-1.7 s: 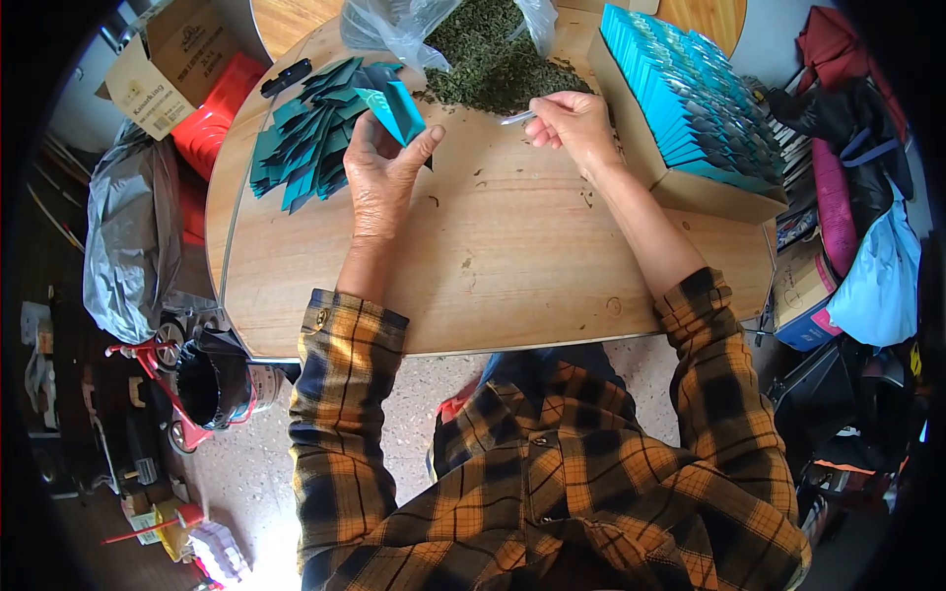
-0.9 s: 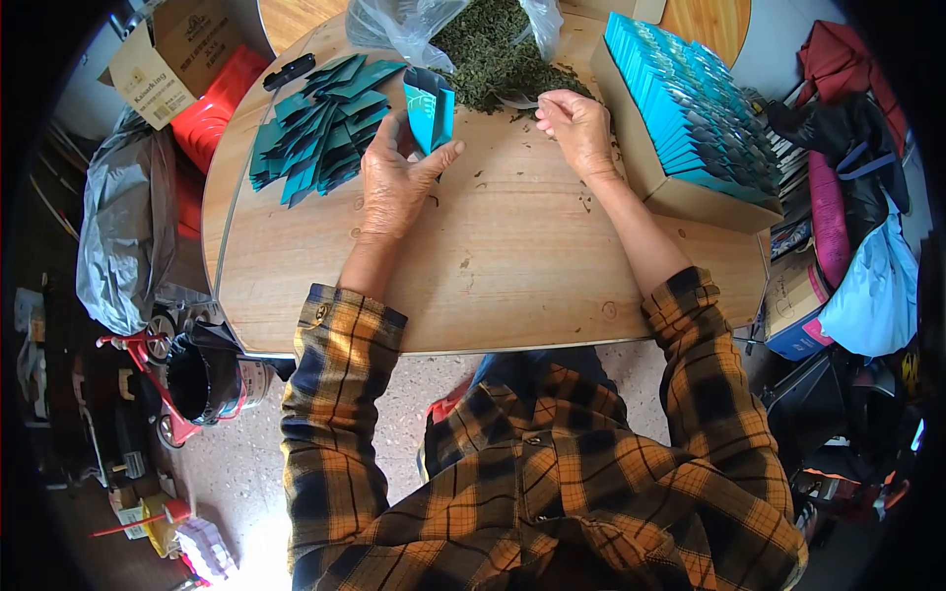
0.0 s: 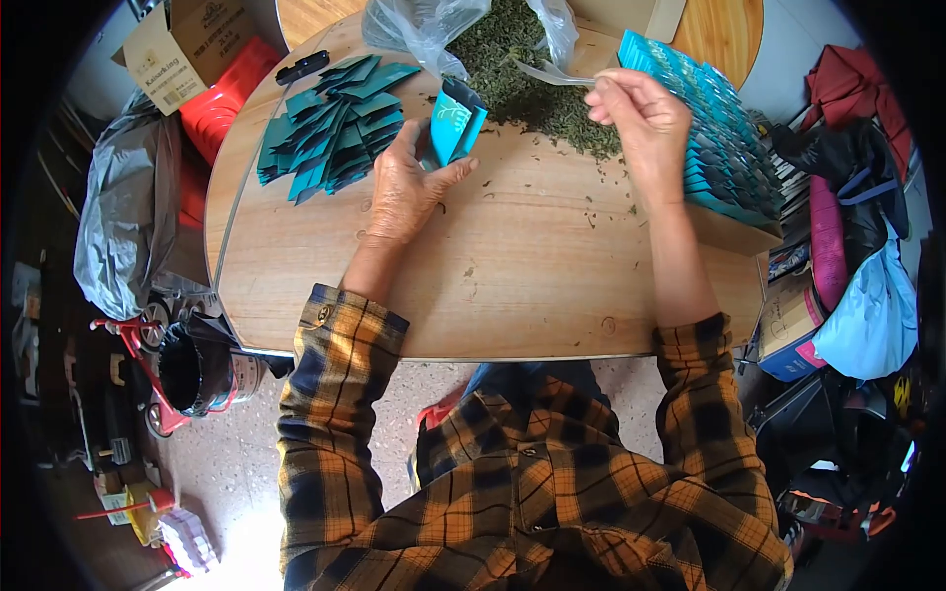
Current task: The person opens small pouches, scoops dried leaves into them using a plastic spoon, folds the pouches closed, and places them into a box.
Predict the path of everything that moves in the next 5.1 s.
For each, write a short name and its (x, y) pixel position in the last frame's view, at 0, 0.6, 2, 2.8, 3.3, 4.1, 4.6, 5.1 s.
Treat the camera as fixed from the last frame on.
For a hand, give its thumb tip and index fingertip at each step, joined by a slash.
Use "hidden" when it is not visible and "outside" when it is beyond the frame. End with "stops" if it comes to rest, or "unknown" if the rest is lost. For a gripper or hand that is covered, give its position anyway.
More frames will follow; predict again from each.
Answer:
teal foil pouch: (455, 123) (469, 136) (417, 106) (424, 107) (451, 120) (471, 132) (481, 144) (479, 143)
clear plastic spoon: (560, 78) (548, 109) (470, 213) (564, 160) (584, 146) (570, 110) (548, 119) (507, 117)
left hand: (473, 162)/(436, 132) (482, 179)/(450, 132) (452, 134)/(427, 115) (454, 138)/(428, 119) (470, 158)/(442, 142) (481, 177)/(449, 132) (486, 189)/(463, 134) (483, 189)/(458, 140)
right hand: (599, 85)/(592, 77) (582, 106)/(577, 99) (510, 179)/(503, 189) (583, 149)/(574, 155) (591, 126)/(601, 133) (608, 118)/(596, 106) (586, 121)/(576, 111) (543, 111)/(535, 107)

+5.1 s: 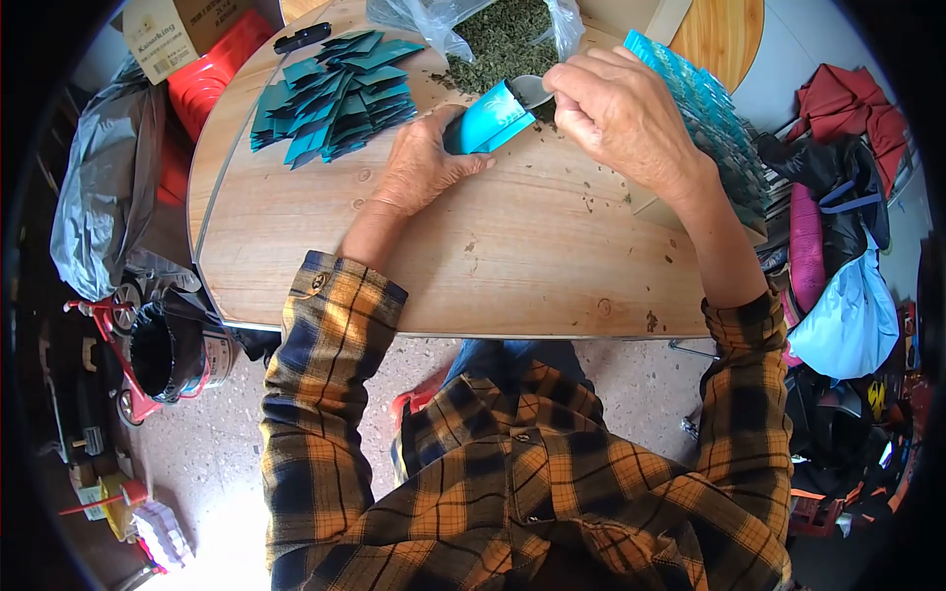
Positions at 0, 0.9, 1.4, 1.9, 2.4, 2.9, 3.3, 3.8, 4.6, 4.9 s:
teal foil pouch: (489, 120) (475, 102) (484, 111) (488, 117) (473, 102) (472, 101) (472, 101) (476, 107) (463, 97) (463, 98)
clear plastic spoon: (535, 92) (566, 114) (570, 94) (538, 89) (555, 171) (551, 137) (562, 110) (566, 90) (550, 122) (548, 134)
left hand: (490, 165)/(468, 115) (486, 146)/(451, 111) (490, 154)/(459, 111) (491, 160)/(464, 113) (483, 143)/(449, 105) (484, 145)/(450, 114) (483, 143)/(446, 111) (484, 149)/(453, 109) (490, 130)/(469, 108) (493, 128)/(487, 108)
right hand: (570, 91)/(564, 85) (580, 109)/(576, 113) (612, 96)/(602, 91) (580, 105)/(567, 91) (579, 146)/(570, 159) (580, 120)/(568, 126) (580, 105)/(573, 107) (604, 98)/(592, 88) (583, 139)/(578, 127) (575, 157)/(573, 140)

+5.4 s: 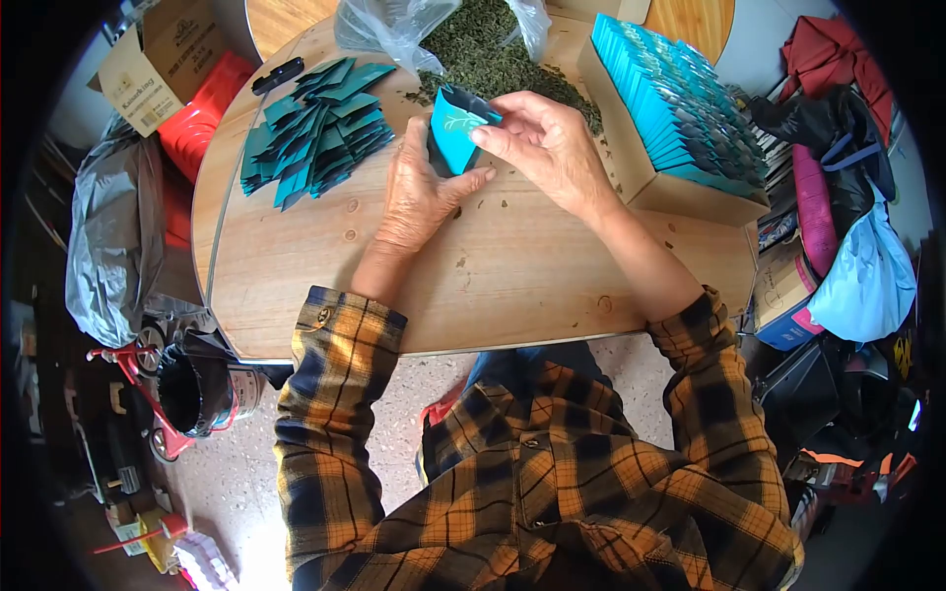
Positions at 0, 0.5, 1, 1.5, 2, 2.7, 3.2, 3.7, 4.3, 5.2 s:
teal foil pouch: (460, 129) (495, 147) (731, 141) (802, 188) (778, 174) (759, 182) (759, 182) (759, 182) (753, 180) hidden
left hand: (493, 176)/(448, 126) (445, 133)/(430, 109) (445, 141)/(439, 140) (437, 139)/(434, 141) (433, 138)/(432, 139) (437, 140)/(434, 145) (436, 140)/(433, 146) (438, 138)/(434, 147) (437, 140)/(431, 146) (429, 137)/(425, 143)
right hand: (480, 141)/(484, 115) (518, 133)/(518, 127) (789, 144)/(782, 130) (836, 200)/(834, 186) (807, 175)/(805, 161) (775, 182)/(770, 172) (774, 186)/(773, 168) (771, 193)/(773, 172) (761, 199)/(767, 170) (738, 221)/(724, 206)

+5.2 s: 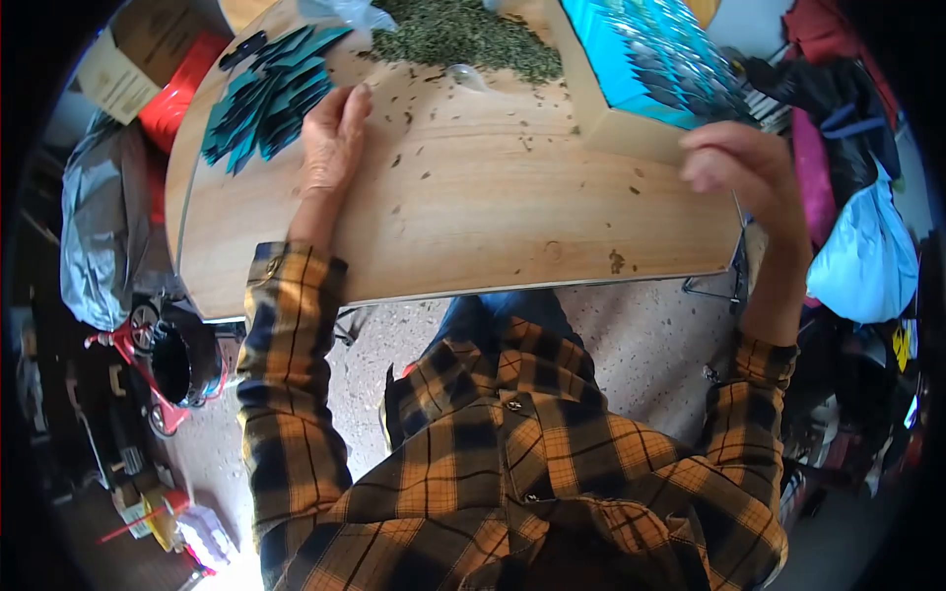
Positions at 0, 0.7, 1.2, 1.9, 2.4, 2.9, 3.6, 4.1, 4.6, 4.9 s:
teal foil pouch: hidden hidden (293, 58) (365, 41) (415, 81) (430, 94) (418, 94) (370, 69) (343, 68) (343, 68)
clear plastic spoon: (473, 80) (473, 80) (473, 80) (473, 80) (473, 80) (473, 80) (473, 80) (473, 80) (472, 65) (453, 84)
left hand: (364, 90)/(366, 97) (318, 79)/(346, 87) (378, 97)/(378, 98) (372, 98)/(330, 59) (402, 119)/(381, 62) (410, 122)/(398, 71) (412, 123)/(394, 71) (397, 104)/(362, 70) (380, 90)/(345, 72) (380, 91)/(346, 71)
right hand: (700, 155)/(683, 139) (375, 119)/(375, 82) (304, 76)/(297, 57) (387, 26)/(389, 25) (431, 57)/(423, 69) (438, 90)/(426, 91) (426, 79)/(433, 91) (479, 75)/(486, 38) (482, 78)/(485, 70) (468, 69)/(466, 77)

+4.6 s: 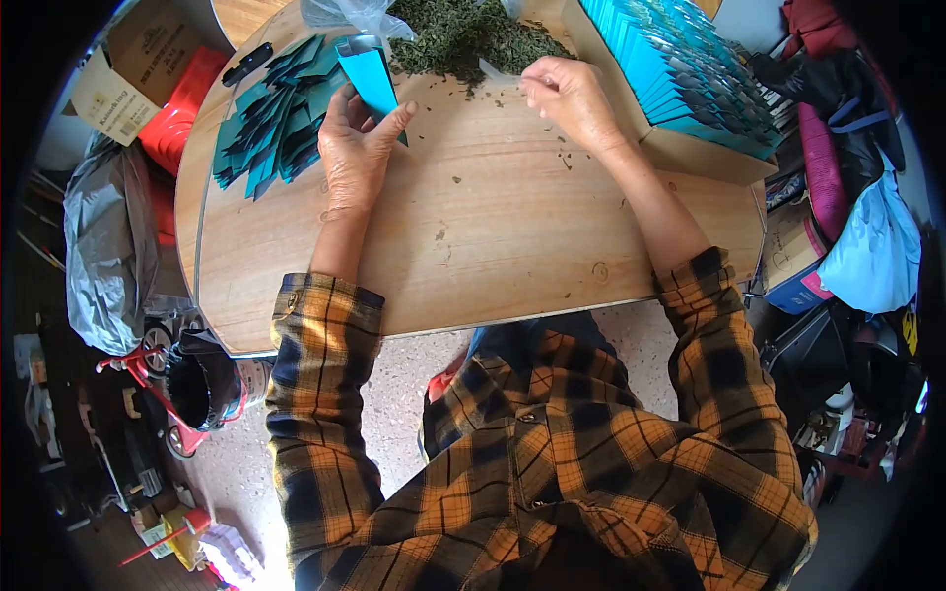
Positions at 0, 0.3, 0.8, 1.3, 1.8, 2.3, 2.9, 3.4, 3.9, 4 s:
teal foil pouch: (371, 81) (371, 81) (386, 85) (412, 82) (415, 84) (410, 81) (411, 82) (420, 83) stops
clear plastic spoon: (503, 77) (486, 98) (506, 60) (477, 31) (413, 42) (540, 94) (522, 50) (473, 43) (404, 48) (419, 37)
left hand: (414, 106)/(372, 85) (415, 107)/(372, 84) (422, 111)/(381, 88) (435, 121)/(391, 85) (436, 126)/(392, 85) (435, 122)/(390, 91) (437, 122)/(390, 88) (443, 129)/(399, 85) stops
right hand: (518, 92)/(520, 83) (506, 84)/(503, 91) (527, 60)/(523, 56) (540, 21)/(526, 16) (453, 30)/(461, 27) (552, 79)/(555, 92) (544, 57)/(541, 50) (514, 31)/(504, 30) (442, 42)/(450, 38) (472, 29)/(480, 25)

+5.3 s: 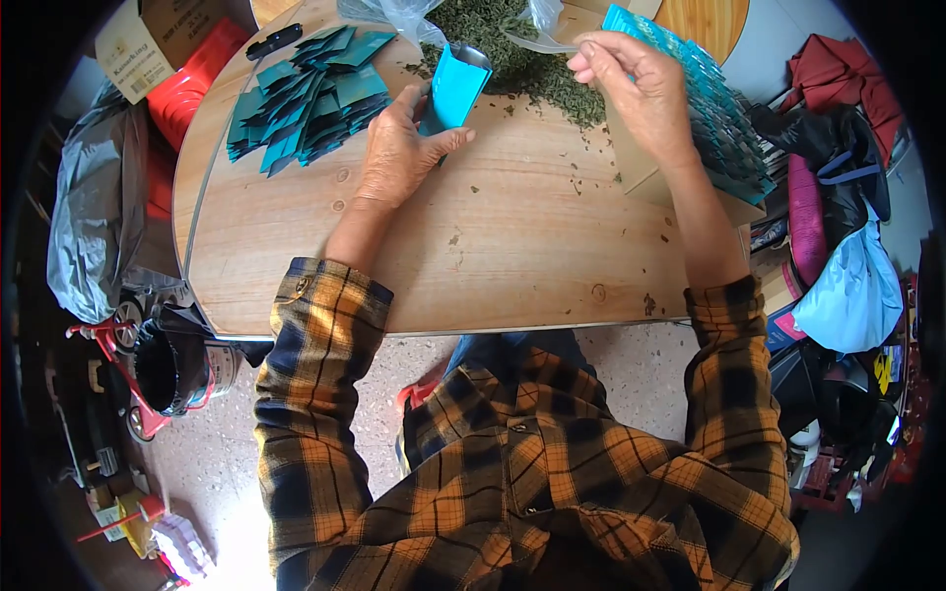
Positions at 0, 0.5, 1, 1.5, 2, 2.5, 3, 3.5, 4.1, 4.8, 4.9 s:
teal foil pouch: (455, 89) (457, 88) (444, 83) (439, 85) (443, 85) (452, 88) (459, 89) (448, 91) (477, 119) (802, 164) (825, 204)
clear plastic spoon: (542, 43) (509, 48) (527, 63) (517, 90) (532, 52) (518, 57) (477, 62) (524, 99) (571, 127) stops
left hand: (472, 136)/(435, 90) (470, 135)/(429, 85) (465, 130)/(421, 89) (460, 128)/(417, 92) (462, 129)/(419, 91) (465, 132)/(425, 86) (465, 137)/(426, 88) (480, 127)/(456, 95) (477, 142)/(507, 132) (489, 137)/(501, 137) (497, 142)/(500, 145)
right hand: (584, 51)/(573, 43) (550, 47)/(555, 40) (558, 64)/(554, 60) (530, 82)/(528, 89) (560, 59)/(554, 52) (562, 49)/(546, 43) (498, 52)/(506, 45) (554, 109)/(549, 97) (527, 90)/(511, 86) (858, 173)/(857, 168) (883, 229)/(883, 224)

